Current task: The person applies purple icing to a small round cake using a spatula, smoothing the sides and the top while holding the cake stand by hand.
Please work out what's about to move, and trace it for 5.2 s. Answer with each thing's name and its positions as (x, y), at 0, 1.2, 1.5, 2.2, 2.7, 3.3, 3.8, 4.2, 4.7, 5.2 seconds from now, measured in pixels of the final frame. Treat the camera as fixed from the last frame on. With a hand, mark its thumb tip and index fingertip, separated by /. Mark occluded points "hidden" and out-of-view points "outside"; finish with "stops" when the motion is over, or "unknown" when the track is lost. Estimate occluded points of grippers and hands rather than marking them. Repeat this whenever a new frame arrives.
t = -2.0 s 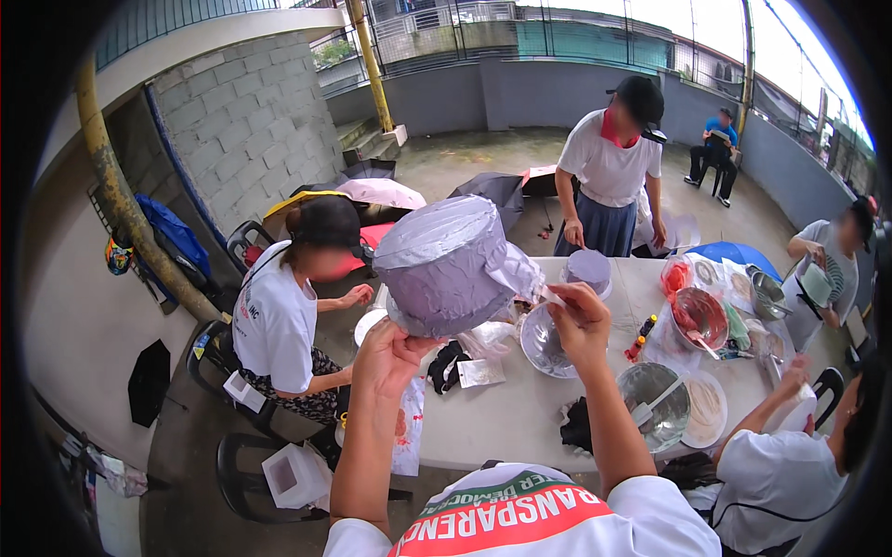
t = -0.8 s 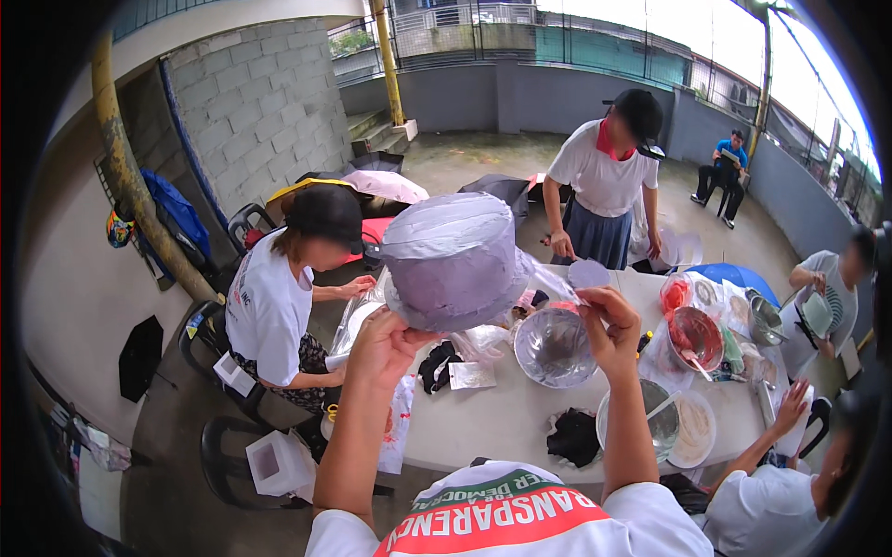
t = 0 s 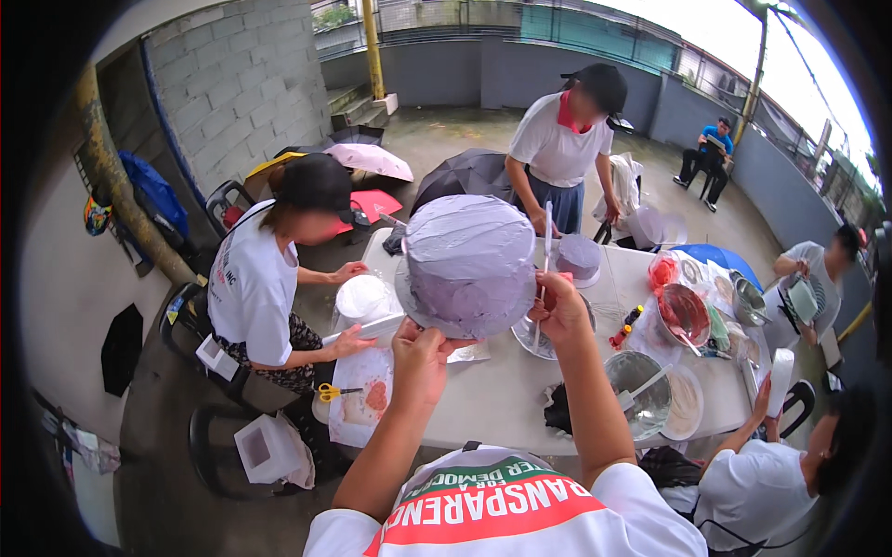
large purple-iced round cake on a board: (468, 265) (469, 294) (429, 270) (428, 231) (423, 229) (425, 229) (427, 229) (428, 237) stops
icing-covered spatula with a white handle: (546, 258) (536, 240) (602, 232) (518, 258) (511, 256) (509, 254) (518, 257) (510, 255) (525, 258) (546, 210)
left hand: (441, 328)/(447, 308) (403, 337)/(412, 325) (373, 310)/(378, 298) (363, 284)/(363, 275) (357, 282)/(362, 275) (361, 274)/(365, 276) (357, 276)/(365, 275) (357, 281)/(366, 279) (353, 281)/(363, 279) (347, 275)/(364, 274)
right hand: (541, 273)/(534, 273) (542, 252)/(530, 262) (601, 257)/(588, 257) (548, 275)/(551, 270) (547, 274)/(555, 272) (547, 269)/(555, 265) (560, 257)/(566, 253) (563, 248)/(569, 238) (581, 229)/(579, 224) (594, 178)/(595, 182)

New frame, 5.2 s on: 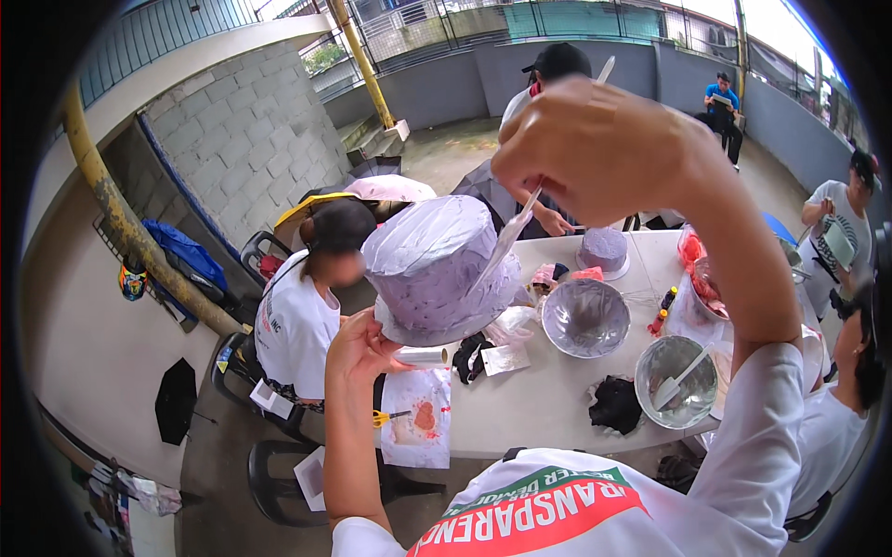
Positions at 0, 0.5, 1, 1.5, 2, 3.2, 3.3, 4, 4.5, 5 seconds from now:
icing-covered spatula with a white handle: (519, 223) (514, 186) (505, 179) (502, 156) (501, 208) (494, 183) (511, 194) (515, 244) (492, 216) (479, 188)
left hand: (370, 310)/(386, 306) (369, 305)/(375, 310) (370, 309)/(379, 313) (373, 315)/(381, 315) (379, 308)/(388, 308) (387, 307)/(395, 305) (387, 309)/(397, 305) (383, 309)/(396, 306) (385, 301)/(394, 304) (390, 295)/(402, 294)
right hand: (560, 180)/(560, 184) (548, 150)/(541, 152) (540, 146)/(518, 149) (536, 126)/(515, 126) (534, 171)/(517, 173) (539, 124)/(527, 125) (545, 140)/(535, 143) (554, 188)/(541, 195) (529, 152)/(522, 162) (516, 126)/(502, 128)

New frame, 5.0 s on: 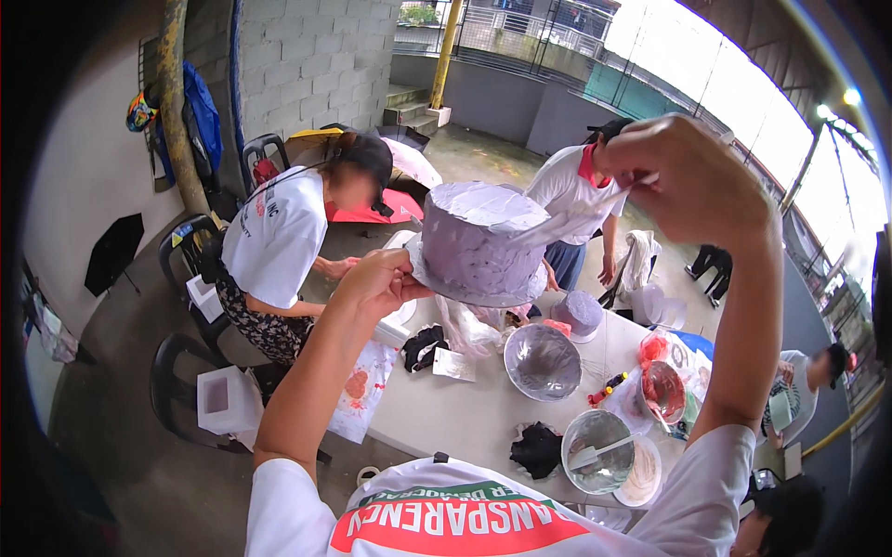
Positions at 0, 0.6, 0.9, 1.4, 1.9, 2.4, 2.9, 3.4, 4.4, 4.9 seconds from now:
icing-covered spatula with a white handle: (585, 212) (572, 213) (537, 250) (547, 246) (553, 234) (569, 203) (579, 204) (588, 213) (531, 249) (526, 236)
right hand: (639, 186)/(633, 183) (622, 184)/(617, 178) (590, 223)/(583, 220) (598, 212)/(591, 210) (604, 208)/(598, 204) (632, 182)/(623, 173) (642, 181)/(637, 175) (650, 189)/(646, 183) (575, 223)/(570, 226) (583, 199)/(572, 198)

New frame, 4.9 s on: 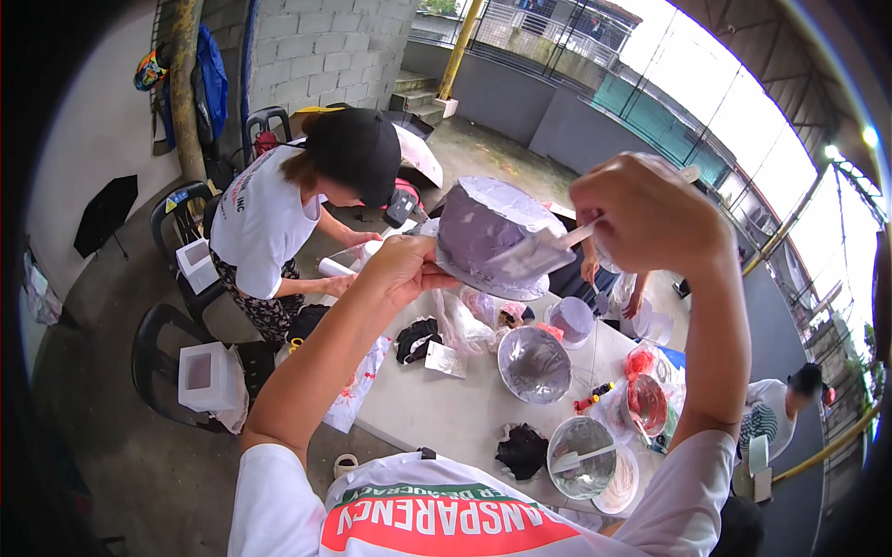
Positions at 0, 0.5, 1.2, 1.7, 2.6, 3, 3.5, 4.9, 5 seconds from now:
large purple-iced round cake on a board: (496, 237) (498, 237) (509, 241) (509, 245) (506, 240) (502, 239) (498, 221) (561, 254) (565, 259)
icing-covered spatula with a white handle: (560, 244) (545, 245) (593, 206) (567, 214) (536, 239) (529, 254) (571, 270) (591, 349) (604, 344)
left hand: (437, 248)/(452, 249) (442, 248)/(454, 250) (449, 250)/(457, 256) (448, 253)/(458, 260) (454, 251)/(463, 252) (454, 247)/(464, 253) (459, 242)/(470, 243) (536, 280)/(533, 273) (540, 284)/(541, 279)
right hand: (620, 216)/(610, 214) (607, 216)/(600, 216) (646, 195)/(641, 192) (624, 194)/(620, 192) (594, 237)/(584, 227) (585, 251)/(572, 245) (580, 309)/(585, 312) (581, 376)/(580, 380) (598, 370)/(599, 367)

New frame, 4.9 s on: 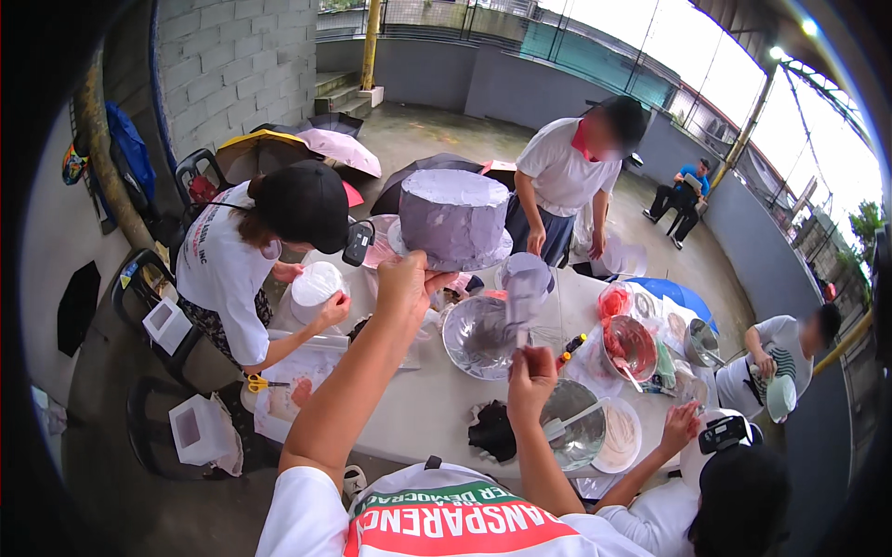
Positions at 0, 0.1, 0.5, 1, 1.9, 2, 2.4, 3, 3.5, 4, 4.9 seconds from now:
large purple-iced round cake on a board: (453, 219) (460, 223) (458, 225) (430, 225) (413, 219) (416, 221) (437, 231) (455, 241) (448, 249) (439, 248) (440, 239)
icing-covered spatula with a white handle: (524, 313) (537, 305) (515, 315) (548, 272) (490, 278) (487, 279) (485, 281) (470, 271) (443, 269) (504, 256) (490, 322)
left hand: (429, 256)/(428, 249) (436, 259)/(440, 252) (438, 265)/(441, 255) (399, 265)/(408, 258) (389, 255)/(398, 247) (393, 257)/(402, 248) (415, 263)/(422, 253) (429, 273)/(440, 262) (420, 279)/(429, 273) (404, 276)/(415, 262) (404, 268)/(414, 263)
right hand: (520, 347)/(519, 352) (536, 336)/(536, 333) (535, 344)/(534, 322) (577, 283)/(565, 271) (524, 287)/(518, 278) (523, 287)/(516, 278) (521, 287)/(513, 281) (510, 244)/(506, 240) (476, 240)/(474, 235) (568, 275)/(570, 271) (532, 362)/(509, 330)

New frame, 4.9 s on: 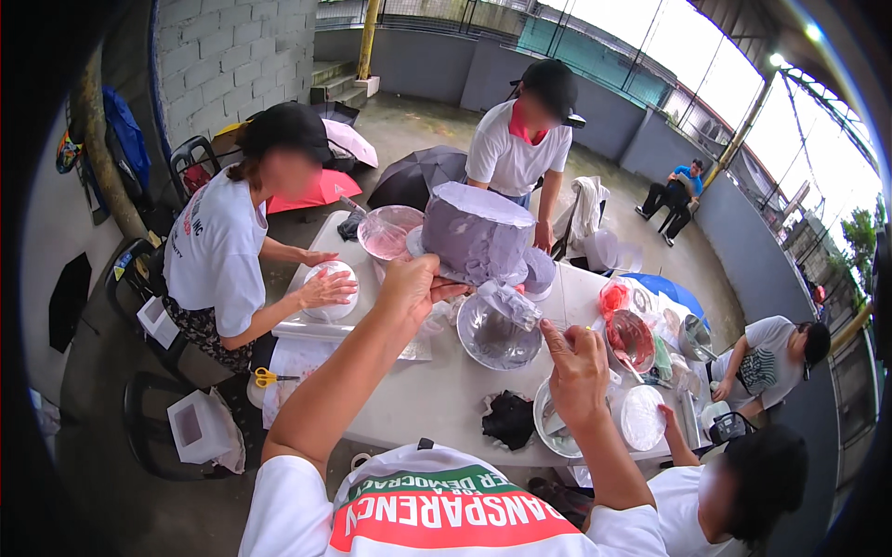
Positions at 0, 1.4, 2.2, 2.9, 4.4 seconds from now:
large purple-iced round cake on a board: (475, 234) (460, 233) (482, 254) (467, 261) (461, 264)
icing-covered spatula with a white handle: (527, 315) (540, 305) (535, 286) (511, 284) (519, 233)
left hand: (440, 261)/(448, 256) (424, 265)/(434, 260) (438, 282)/(447, 278) (421, 292)/(426, 287) (415, 295)/(422, 293)
right hand: (564, 353)/(547, 323) (590, 333)/(569, 305) (588, 273)/(582, 276) (553, 271)/(553, 274) (577, 210)/(578, 213)

